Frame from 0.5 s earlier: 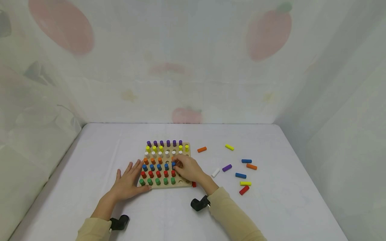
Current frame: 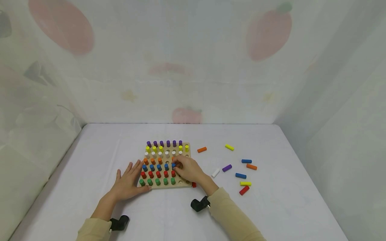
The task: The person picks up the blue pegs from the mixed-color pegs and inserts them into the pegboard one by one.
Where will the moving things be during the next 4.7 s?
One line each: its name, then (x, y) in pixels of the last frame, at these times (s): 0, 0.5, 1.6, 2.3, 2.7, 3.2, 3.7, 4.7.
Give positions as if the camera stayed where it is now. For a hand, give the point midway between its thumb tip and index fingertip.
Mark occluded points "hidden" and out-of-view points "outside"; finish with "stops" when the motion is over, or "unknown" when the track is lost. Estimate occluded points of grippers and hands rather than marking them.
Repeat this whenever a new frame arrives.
right hand: (168, 167) (168, 166) (181, 160) (200, 160) (213, 162) (224, 166) (231, 172) (234, 176)

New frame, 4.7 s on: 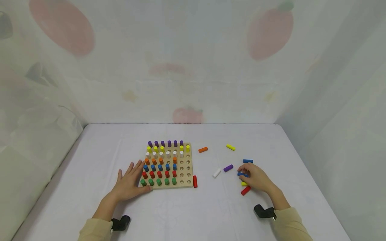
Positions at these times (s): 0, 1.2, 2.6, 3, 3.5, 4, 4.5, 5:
blue wooden peg: (242, 174) (239, 168) (217, 162) (212, 162) (202, 162) (192, 164) (186, 165) (183, 166)
right hand: (235, 176) (233, 169) (212, 163) (208, 162) (198, 163) (187, 164) (180, 165) (178, 166)

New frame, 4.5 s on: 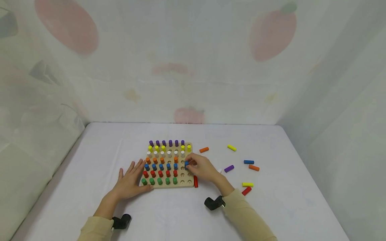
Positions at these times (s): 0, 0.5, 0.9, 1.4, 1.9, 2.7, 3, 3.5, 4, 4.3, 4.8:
right hand: (181, 165) (178, 165) (178, 165) (178, 167) (177, 166) (181, 164) (187, 163) (200, 161) (220, 156) (230, 154) (239, 155)

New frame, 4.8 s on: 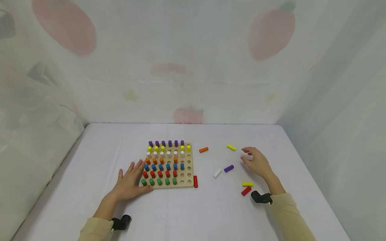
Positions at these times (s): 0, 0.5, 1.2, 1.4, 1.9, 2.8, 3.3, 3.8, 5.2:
blue wooden peg: (249, 161) (249, 161) (249, 162) (249, 161) (248, 158) (231, 153) (221, 153) (210, 156) (190, 165)
right hand: (239, 155) (242, 160) (243, 163) (242, 162) (241, 159) (227, 154) (215, 154) (205, 157) (185, 165)

